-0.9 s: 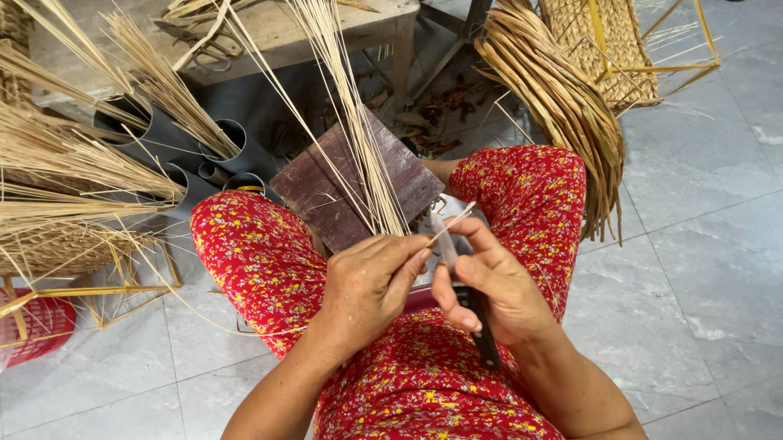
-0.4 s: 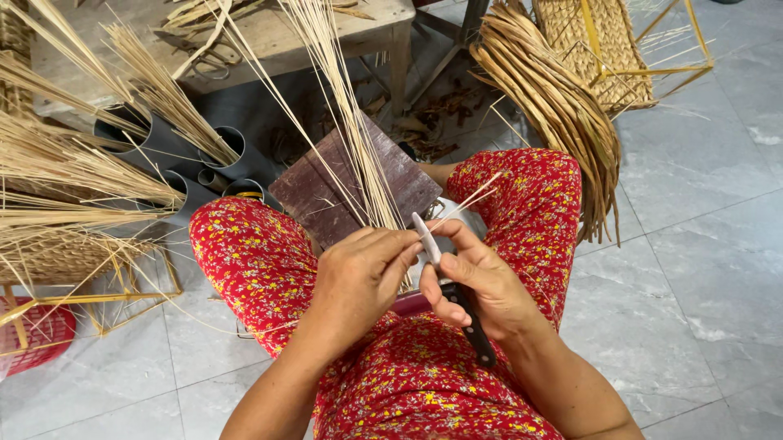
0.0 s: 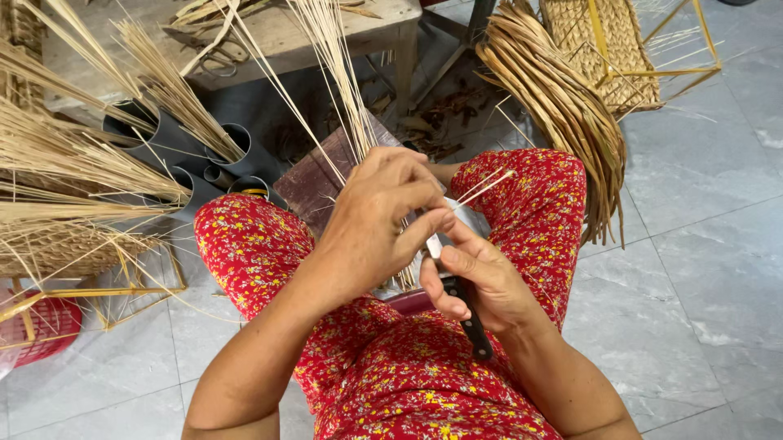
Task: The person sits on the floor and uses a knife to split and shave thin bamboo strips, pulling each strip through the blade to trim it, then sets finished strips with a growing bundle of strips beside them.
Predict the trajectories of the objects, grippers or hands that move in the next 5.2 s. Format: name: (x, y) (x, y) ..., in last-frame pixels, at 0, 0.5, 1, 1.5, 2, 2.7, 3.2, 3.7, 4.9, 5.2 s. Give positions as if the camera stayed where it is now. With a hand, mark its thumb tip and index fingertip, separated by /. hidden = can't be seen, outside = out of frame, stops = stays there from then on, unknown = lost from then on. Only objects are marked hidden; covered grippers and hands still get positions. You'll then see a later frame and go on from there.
black-handled knife: (453, 286) (419, 299) (449, 262) (444, 264) (450, 255) (435, 290) (441, 250) (437, 220) (443, 227) (468, 241)
thin bamboo strip: (448, 210) (410, 231) (439, 181) (430, 177) (444, 178) (388, 121) (383, 129) (409, 113) (396, 136) (385, 151)
left hand: (449, 219)/(444, 206) (517, 76)/(494, 44) (437, 186)/(436, 185) (439, 168)/(431, 155) (436, 192)/(435, 189) (386, 88)/(388, 95) (376, 113)/(380, 113) (370, 119)/(366, 108) (403, 115)/(401, 106) (346, 72)/(354, 66)
right hand: (449, 247)/(425, 222) (396, 269)/(387, 256) (439, 228)/(426, 220) (429, 230)/(419, 221) (435, 219)/(428, 213) (408, 261)/(401, 256) (424, 209)/(415, 203) (419, 186)/(415, 181) (421, 199)/(414, 200) (441, 227)/(436, 233)

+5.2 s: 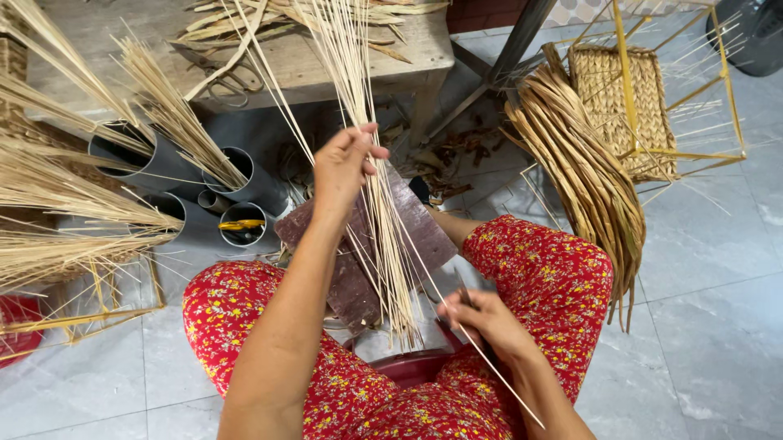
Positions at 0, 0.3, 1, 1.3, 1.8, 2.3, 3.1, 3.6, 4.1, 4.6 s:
black-handled knife: (478, 328) (507, 372) (490, 337) (492, 310) (477, 262) (439, 297) (430, 257) hidden hidden hidden
thin bamboo strip: (399, 222) (396, 239) (435, 225) (445, 206) (427, 199) (386, 195) (394, 173) (387, 194) hidden hidden
thin bamboo strip: (301, 141) (301, 141) (301, 141) (301, 141) (301, 141) (301, 141) (301, 141) (301, 141) (301, 141) (318, 178)
left hand: (367, 137)/(376, 129) (312, 118)/(312, 101) (396, 181)/(398, 159) (477, 334)/(492, 325) (468, 329)/(476, 323) (411, 268)/(406, 252) (405, 199)/(412, 189) (394, 203)/(392, 186) (349, 199)/(330, 198) (333, 199)/(329, 201)
right hand: (450, 308)/(443, 311) (482, 371)/(476, 375) (471, 312)/(461, 312) (478, 292)/(470, 286) (454, 272)/(444, 264) (416, 245)/(410, 241) (415, 246)/(410, 241) (404, 259)/(403, 259) (409, 253)/(409, 248) (410, 256)/(409, 246)

